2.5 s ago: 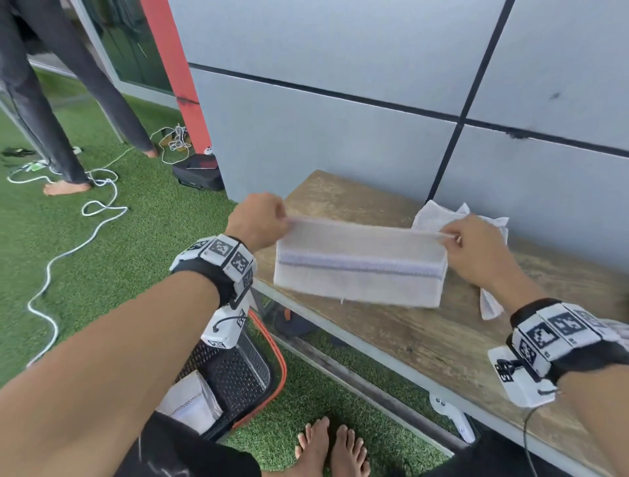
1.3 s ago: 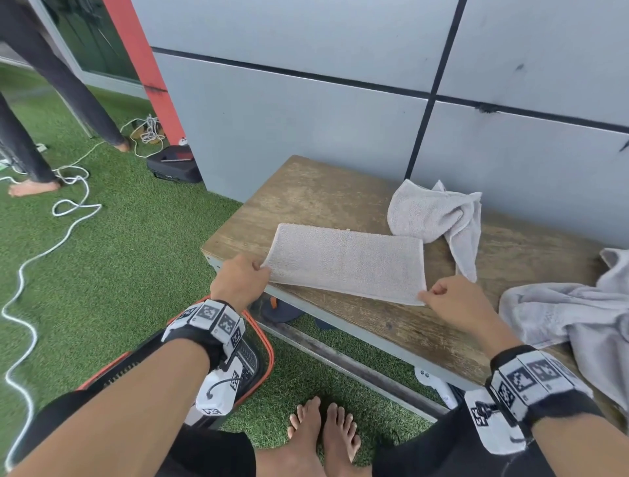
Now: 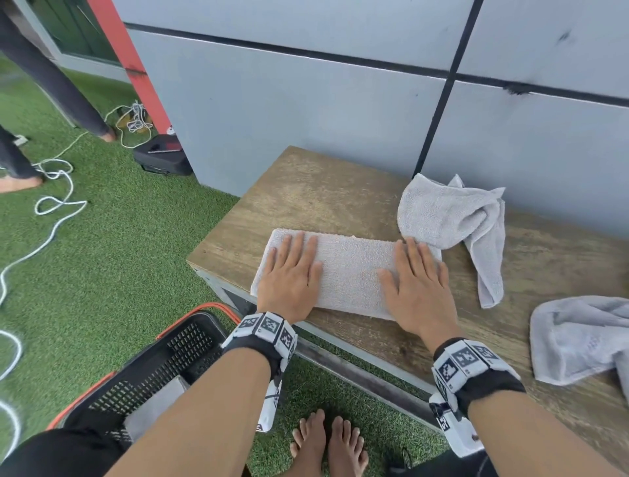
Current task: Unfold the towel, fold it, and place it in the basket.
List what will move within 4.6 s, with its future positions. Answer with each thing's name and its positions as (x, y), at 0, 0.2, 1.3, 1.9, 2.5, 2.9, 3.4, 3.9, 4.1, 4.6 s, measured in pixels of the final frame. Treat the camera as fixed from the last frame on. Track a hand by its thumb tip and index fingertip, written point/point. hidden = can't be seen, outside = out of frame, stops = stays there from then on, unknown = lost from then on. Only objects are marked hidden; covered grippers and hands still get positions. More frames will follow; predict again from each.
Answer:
small grey towel with a lilac and checkered stripe: (348, 274) (355, 275) (348, 281) (345, 262) (354, 283) (358, 286) (363, 274) (355, 303) (353, 294) (356, 284)
left hand: (318, 261)/(312, 233) (318, 261)/(310, 233) (300, 273)/(276, 247) (297, 299)/(290, 287) (312, 313)/(314, 299) (311, 321)/(336, 303) (334, 280)/(339, 282) (325, 281)/(320, 297) (324, 270)/(318, 283) (324, 248)/(315, 250)
right hand: (387, 269)/(402, 242) (404, 270)/(416, 244) (414, 284)/(425, 276) (343, 276)/(337, 251) (369, 305)/(347, 289) (411, 335)/(363, 305) (382, 336)/(370, 315) (390, 298)/(389, 316) (382, 275)/(397, 298) (388, 255)/(391, 280)

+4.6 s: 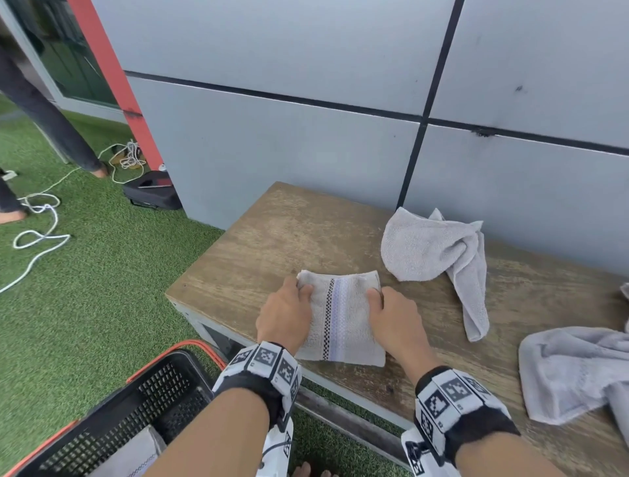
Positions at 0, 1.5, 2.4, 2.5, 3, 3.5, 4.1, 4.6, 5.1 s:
small grey towel with a lilac and checkered stripe: (340, 318) (330, 323) (333, 341) (334, 342) (324, 360) (177, 374) (166, 435) (177, 427) (182, 424)
left hand: (307, 280)/(298, 282) (311, 304)/(284, 279) (324, 347)/(267, 351) (322, 346)/(279, 359) (302, 359)/(292, 386) (141, 376)/(156, 371) (151, 451)/(146, 469) (171, 450)/(167, 461) (169, 443)/(171, 434)
right hand: (372, 287)/(376, 313) (333, 304)/(350, 275) (346, 338)/(388, 315) (347, 338)/(387, 314) (331, 347)/(368, 322) (195, 340)/(212, 344) (169, 418)/(180, 394) (189, 420)/(182, 393) (192, 426)/(194, 400)

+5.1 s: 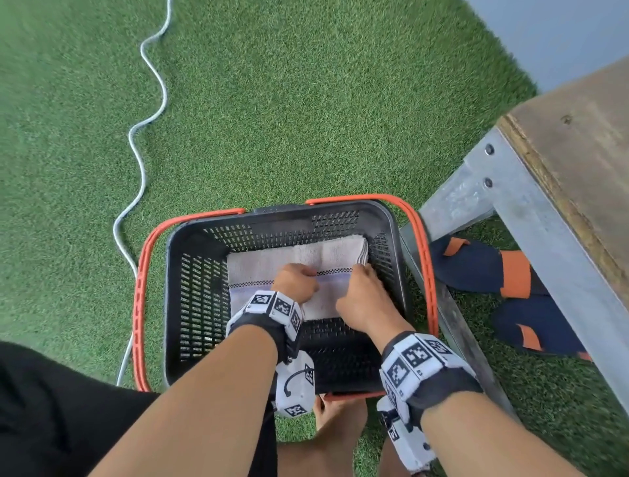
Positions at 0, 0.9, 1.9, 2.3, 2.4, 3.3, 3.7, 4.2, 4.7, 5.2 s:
small grey towel with a lilac and checkered stripe: (330, 275) (386, 353) stops
left hand: (312, 285)/(314, 273) (384, 245)/(388, 254) unknown
right hand: (350, 301)/(358, 267) (423, 279)/(420, 265) unknown

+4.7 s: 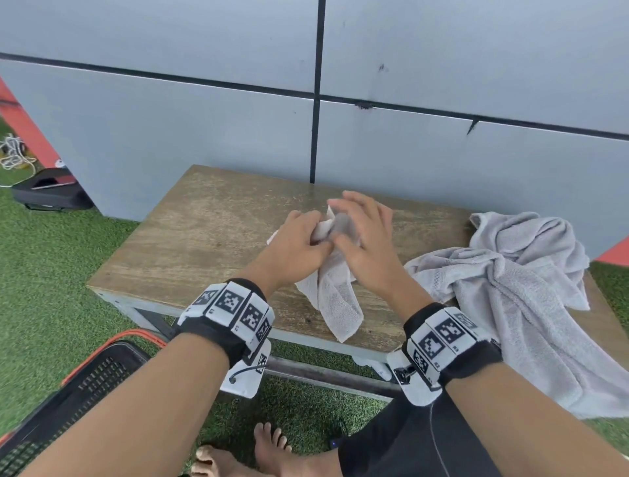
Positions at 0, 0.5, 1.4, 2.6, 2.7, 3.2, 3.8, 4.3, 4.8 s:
small grey towel with a lilac and checkered stripe: (329, 275) (328, 242) (291, 267) (296, 253) (293, 250) (302, 284) (292, 276) (295, 274) (282, 281)
left hand: (328, 243)/(316, 243) (268, 235)/(243, 242) (289, 234)/(273, 228) (210, 166)/(217, 157) (200, 156)/(209, 148) (289, 255)/(278, 222) (229, 233)/(223, 248) (286, 296)/(278, 311) (281, 302)/(276, 315)
right hand: (341, 234)/(328, 209) (405, 168)/(404, 169) (319, 207)/(323, 217) (316, 219)/(311, 222) (310, 212)/(313, 225) (283, 231)/(290, 248) (335, 269)/(368, 274) (312, 288)/(316, 307) (300, 293)/(312, 309)

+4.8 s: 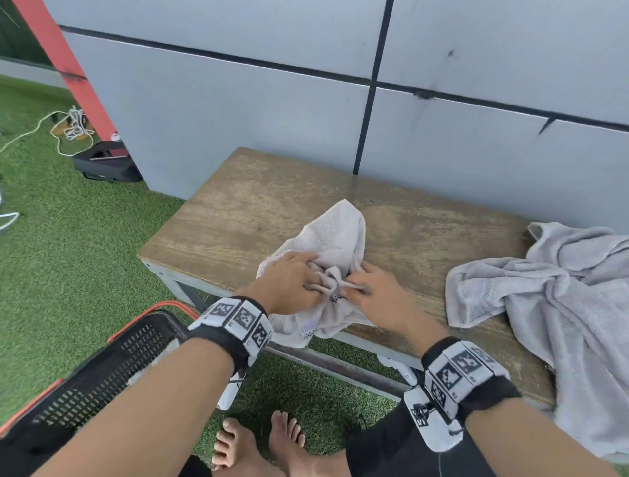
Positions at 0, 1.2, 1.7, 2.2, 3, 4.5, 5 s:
small grey towel with a lilac and checkered stripe: (322, 272) (361, 120) (379, 118) (384, 119) (380, 220) (347, 273) (345, 255)
left hand: (319, 294)/(314, 306) (285, 100)/(298, 99) (321, 73)/(335, 81) (315, 82)/(331, 79) (298, 222)/(282, 232) (286, 194)/(278, 187) (296, 177)/(291, 177)
right hand: (340, 287)/(350, 304) (424, 87)/(428, 96) (463, 93)/(461, 118) (475, 101)/(465, 109) (454, 259)/(454, 270) (437, 219)/(434, 231) (420, 198)/(424, 210)

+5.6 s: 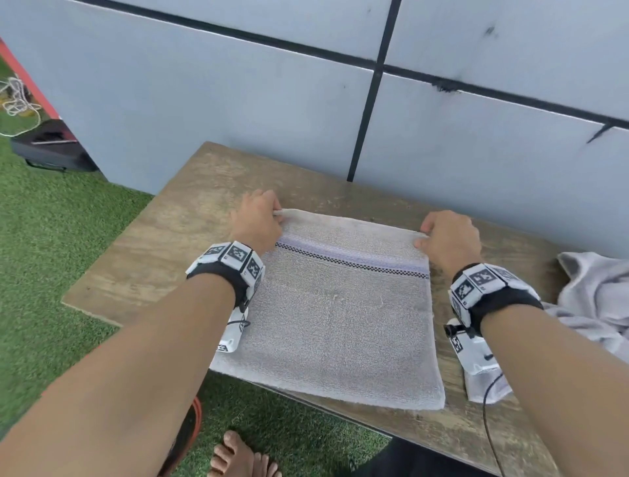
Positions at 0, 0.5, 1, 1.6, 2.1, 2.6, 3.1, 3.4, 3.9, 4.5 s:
small grey towel with a lilac and checkered stripe: (339, 309) (348, 326) (346, 337) (349, 382) (351, 387) (351, 385) stops
left hand: (275, 217)/(276, 216) (268, 264)/(267, 264) (250, 255)/(253, 243) (362, 313)/(360, 305) (358, 303)/(355, 301) (359, 309)/(351, 309) (359, 297)/(349, 299) (372, 304)/(361, 304) (373, 315)/(365, 315) (363, 319)/(359, 322)
right hand: (419, 241)/(424, 233) (417, 250)/(423, 249) (433, 263)/(452, 256) (381, 306)/(375, 306) (375, 299)/(365, 294) (380, 296)/(367, 296) (363, 308)/(366, 298) (372, 307)/(375, 296) (375, 311)/(373, 302) (378, 313)/(375, 301)

